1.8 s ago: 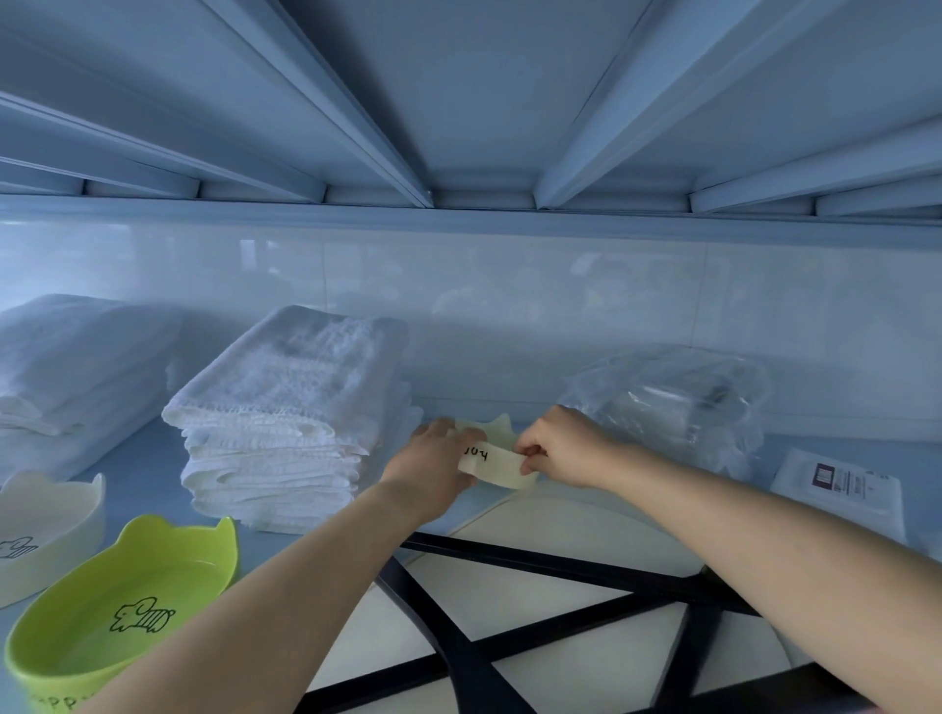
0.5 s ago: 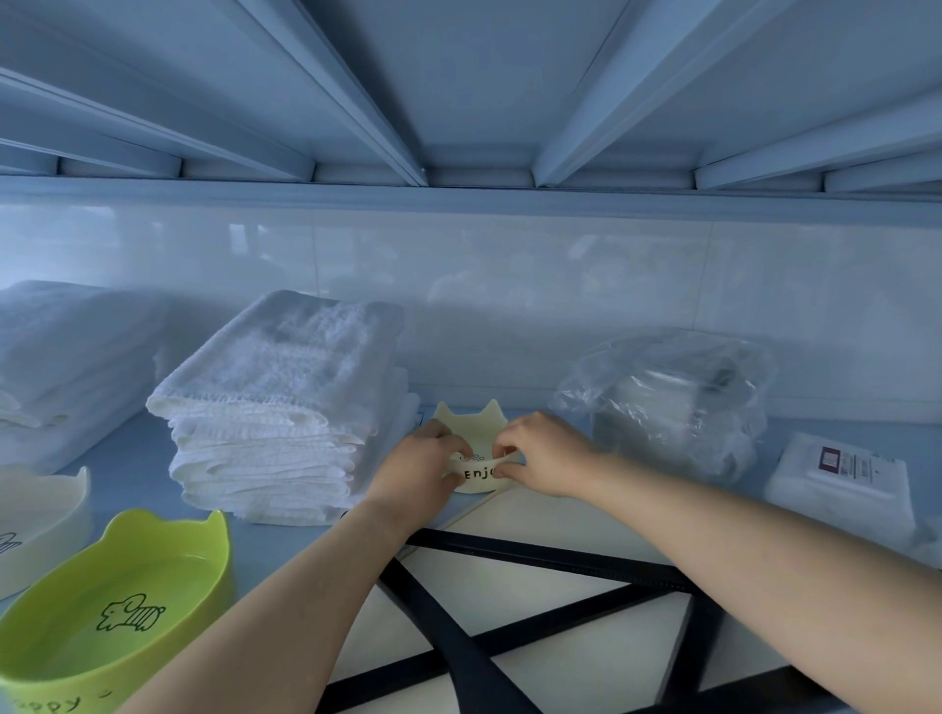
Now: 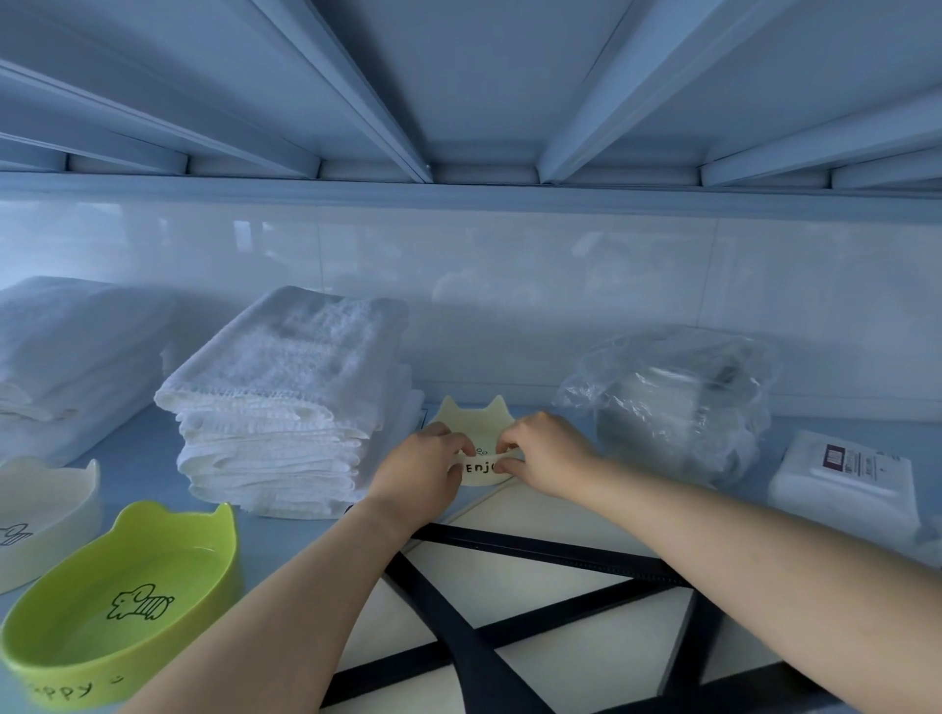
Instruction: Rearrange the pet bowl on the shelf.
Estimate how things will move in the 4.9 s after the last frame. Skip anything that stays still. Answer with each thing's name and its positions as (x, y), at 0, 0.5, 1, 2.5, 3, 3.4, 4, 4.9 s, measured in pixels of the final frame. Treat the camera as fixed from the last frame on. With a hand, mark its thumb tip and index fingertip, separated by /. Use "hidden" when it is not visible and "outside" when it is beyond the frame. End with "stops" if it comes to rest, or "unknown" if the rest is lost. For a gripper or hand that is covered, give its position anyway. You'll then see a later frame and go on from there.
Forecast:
black clothes hanger: (500, 685) (500, 685) (500, 685) outside outside outside outside outside
black clothes hanger: (545, 618) (545, 618) (545, 618) (545, 618) (545, 618) (545, 618) outside outside
left hand: (456, 458)/(472, 445) (460, 440)/(475, 428) (475, 543)/(486, 532) outside/(517, 656) outside/(578, 700) outside outside outside
right hand: (491, 462)/(496, 447) (503, 448)/(500, 425) (529, 537)/(517, 517) (610, 582)/(596, 558) (641, 550)/(632, 534) (619, 569)/(608, 566) (735, 707)/outside (708, 682)/(664, 700)

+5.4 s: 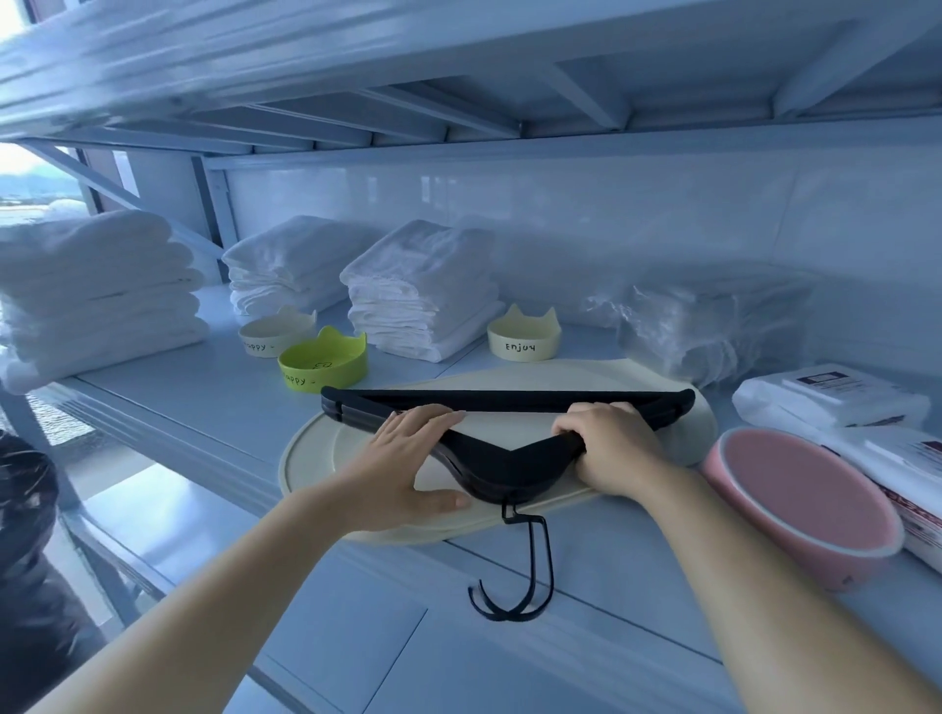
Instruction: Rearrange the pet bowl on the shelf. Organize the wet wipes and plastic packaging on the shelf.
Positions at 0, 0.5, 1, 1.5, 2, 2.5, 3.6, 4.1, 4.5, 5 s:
black clothes hanger: (506, 492) (517, 490) (518, 492) (519, 495) (514, 499) (471, 473) stops
pink cat-ear pet bowl: (804, 504) (804, 504) (804, 504) (804, 504) (804, 504) (766, 496) (751, 492) (807, 549) (807, 570) (807, 570)
white wet wipes pack: (895, 471) (895, 471) (895, 471) (895, 471) (895, 471) (895, 471) (895, 471) (895, 471) (932, 505) (930, 511)
cream oval silicone mats: (493, 439) (489, 440) (495, 429) (504, 429) (453, 434) stops
left hand: (472, 497)/(466, 409) (485, 530)/(477, 411) (451, 497)/(505, 431) (474, 485)/(511, 444) (489, 495)/(546, 456) (671, 516)/(729, 452) (725, 416)/(765, 383) (764, 449)/(861, 430) (769, 463)/(857, 450) (816, 434)/(831, 410)
right hand: (580, 447)/(553, 451) (597, 452)/(565, 454) (602, 456)/(568, 459) (604, 462)/(565, 439) (676, 466)/(654, 420) (755, 572)/(774, 471) (814, 469)/(815, 423) (902, 555)/(878, 517) outside outside

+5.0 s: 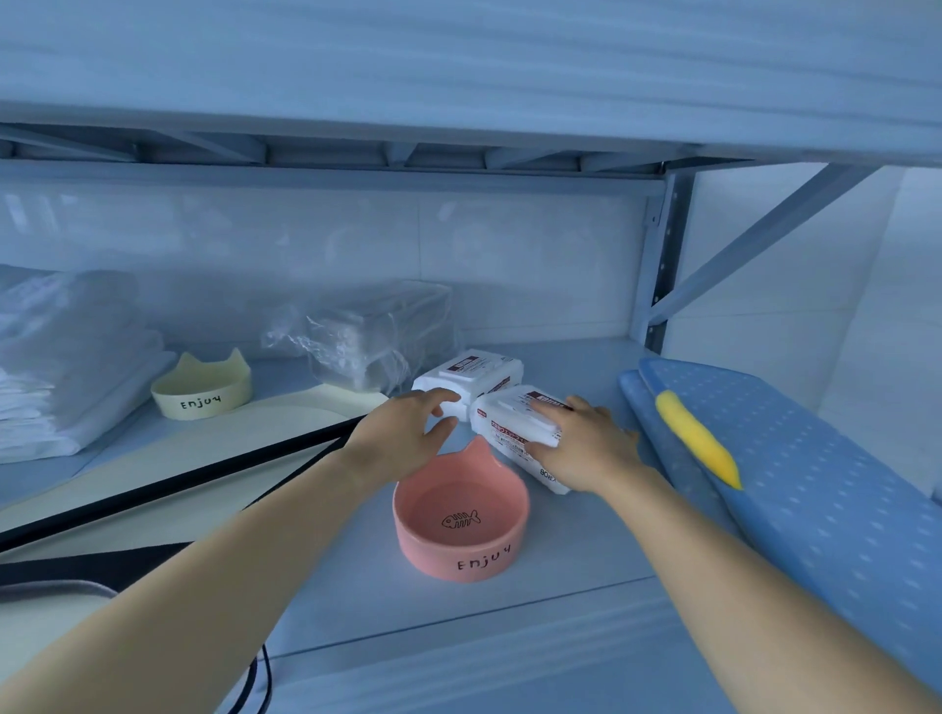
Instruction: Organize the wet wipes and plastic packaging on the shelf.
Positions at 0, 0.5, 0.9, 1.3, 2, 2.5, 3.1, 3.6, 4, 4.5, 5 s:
white wet wipes pack: (468, 378) (479, 382) (478, 384) (485, 392) stops
white wet wipes pack: (533, 434) (571, 412) (567, 411) (583, 406) stops
clear plastic bag with contents: (374, 337) (374, 337) (374, 337) (374, 337) (374, 337) (363, 332) (392, 335) stops
left hand: (450, 413)/(457, 391) (457, 388)/(465, 377) (449, 407)/(465, 366) (474, 414)/(492, 377) (372, 360)/(392, 322) (329, 351)/(336, 311) (383, 333)/(392, 318) (409, 334)/(415, 320) (522, 342)/(530, 299) (751, 495)/(753, 467) (795, 511)/(772, 477)
right hand: (533, 437)/(532, 396) (545, 416)/(566, 391) (545, 415)/(541, 389) (551, 409)/(557, 381) (446, 363)/(452, 336) (363, 351)/(365, 319) (424, 335)/(411, 323) (467, 353)/(450, 313) (595, 353)/(582, 307) (778, 491)/(778, 461) (804, 492)/(781, 455)

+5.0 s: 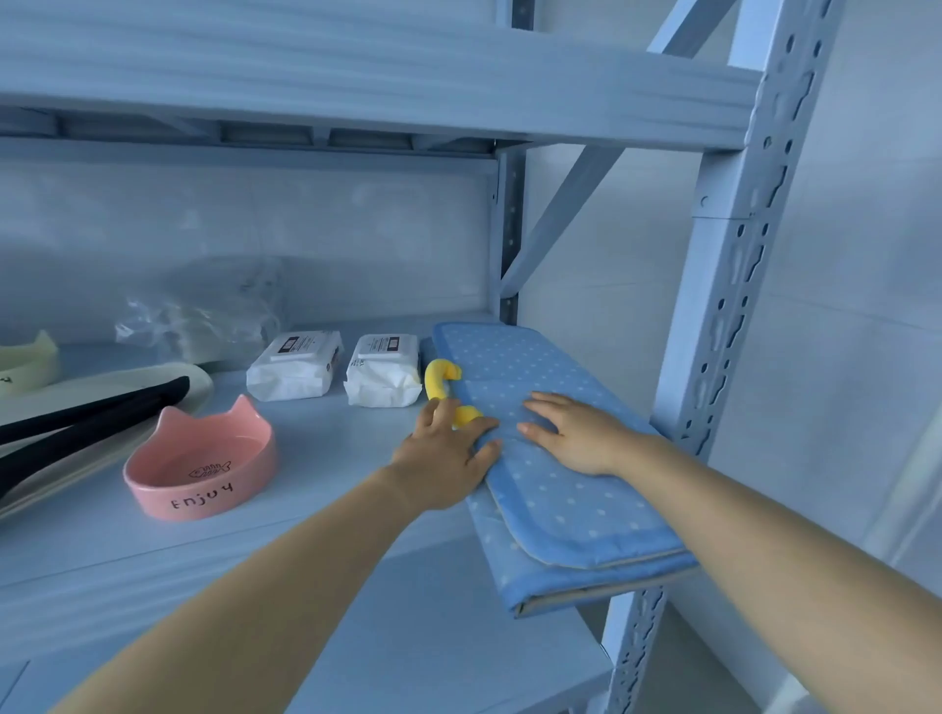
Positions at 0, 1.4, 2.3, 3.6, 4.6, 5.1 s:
black clothes hanger: (52, 450) outside outside outside stops
black clothes hanger: (52, 465) outside outside outside stops
cream oval silicone mats: (74, 427) (74, 427) (74, 427) outside outside outside
left hand: (497, 438)/(498, 413) outside outside outside outside outside
right hand: (520, 424)/(524, 397) outside outside outside (58, 399)/(72, 370) (52, 371)/(67, 379)

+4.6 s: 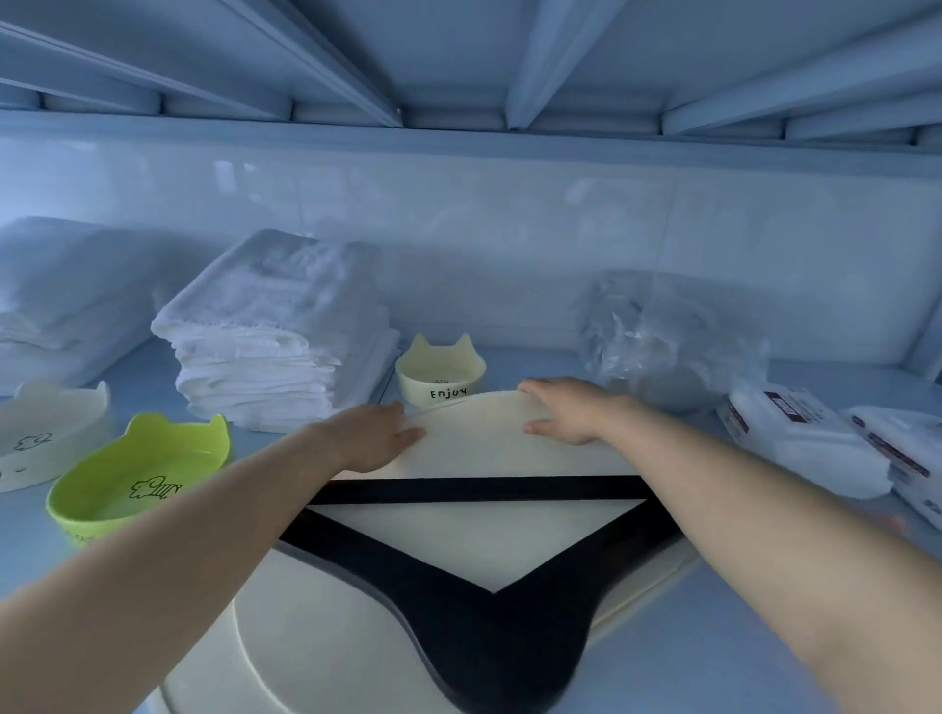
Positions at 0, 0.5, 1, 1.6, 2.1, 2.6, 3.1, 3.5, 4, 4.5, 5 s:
black clothes hanger: (497, 633) (497, 633) (497, 633) (438, 566) (416, 572) (416, 572) (409, 557) (398, 570) (468, 598) (472, 585) (468, 582)
black clothes hanger: (493, 671) (493, 671) (493, 671) (463, 635) (448, 638) (433, 633) (421, 615) (410, 631) (475, 666) (475, 642) (465, 631)
cream oval silicone mats: (449, 545) (447, 537) (434, 547) (443, 522) (458, 526) (469, 520) (496, 528) (502, 536) (520, 551) (504, 544) (513, 547)
left hand: (420, 427)/(392, 431) (431, 451)/(403, 424) (487, 438)/(490, 392) (650, 605)/(641, 508) (648, 620)/(615, 532) (582, 607)/(575, 536) (585, 613)/(602, 529) (614, 616)/(578, 511) outside/(368, 662) (296, 674)/(394, 605) (307, 622)/(396, 573)
right hand: (522, 426)/(520, 390) (529, 396)/(550, 410) (579, 414)/(570, 382) (710, 581)/(695, 590) (706, 568)/(676, 581) (692, 555)/(674, 577) (697, 577)/(674, 584) (678, 593)/(683, 606) (614, 618)/(632, 634) (604, 616)/(600, 607) (613, 630)/(613, 619)

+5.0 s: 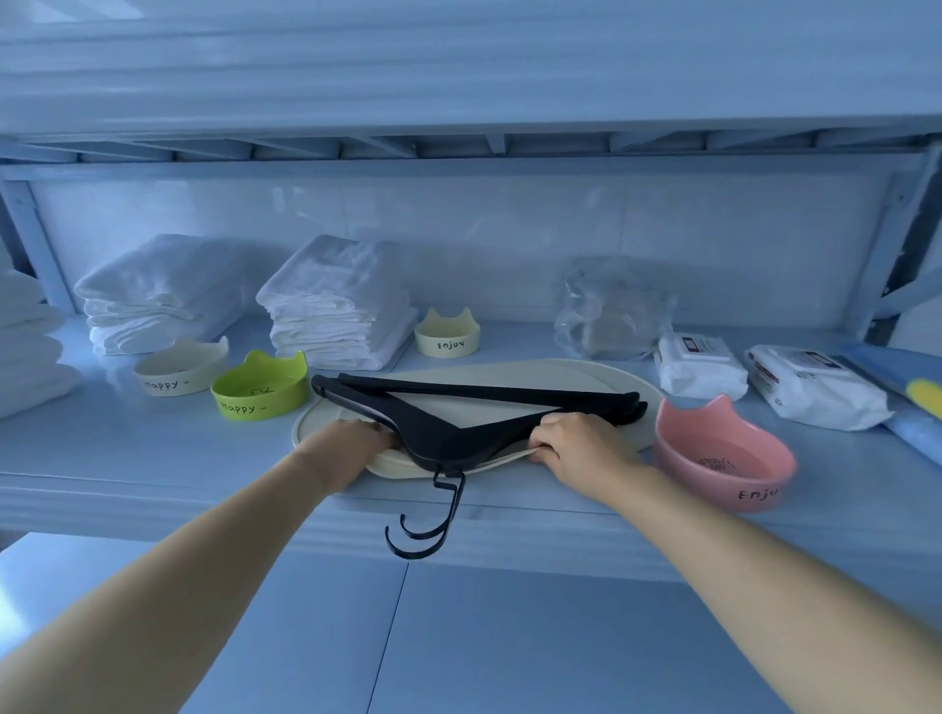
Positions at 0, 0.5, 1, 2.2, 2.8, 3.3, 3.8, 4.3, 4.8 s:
black clothes hanger: (453, 442) (458, 442) (447, 435) (472, 426) (474, 428) (454, 423) stops
black clothes hanger: (449, 462) (455, 463) (443, 455) (472, 448) (471, 449) (443, 437) (443, 437) (443, 437) hidden
folded blue dotted mat with yellow patch: (905, 390) (905, 390) (905, 390) (905, 390) (905, 390) (905, 390) (905, 390) (905, 390) outside
left hand: (358, 443)/(409, 430) (355, 431)/(415, 423) (377, 442)/(387, 429) (433, 418)/(445, 407) (467, 387)/(486, 379) (578, 432)/(593, 421) (785, 467)/(802, 450) outside outside
right hand: (527, 444)/(532, 446) (551, 455)/(552, 462) (537, 449)/(538, 459) (544, 421)/(549, 413) (546, 417)/(532, 388) (627, 455)/(618, 425) (850, 497)/(829, 461) outside outside

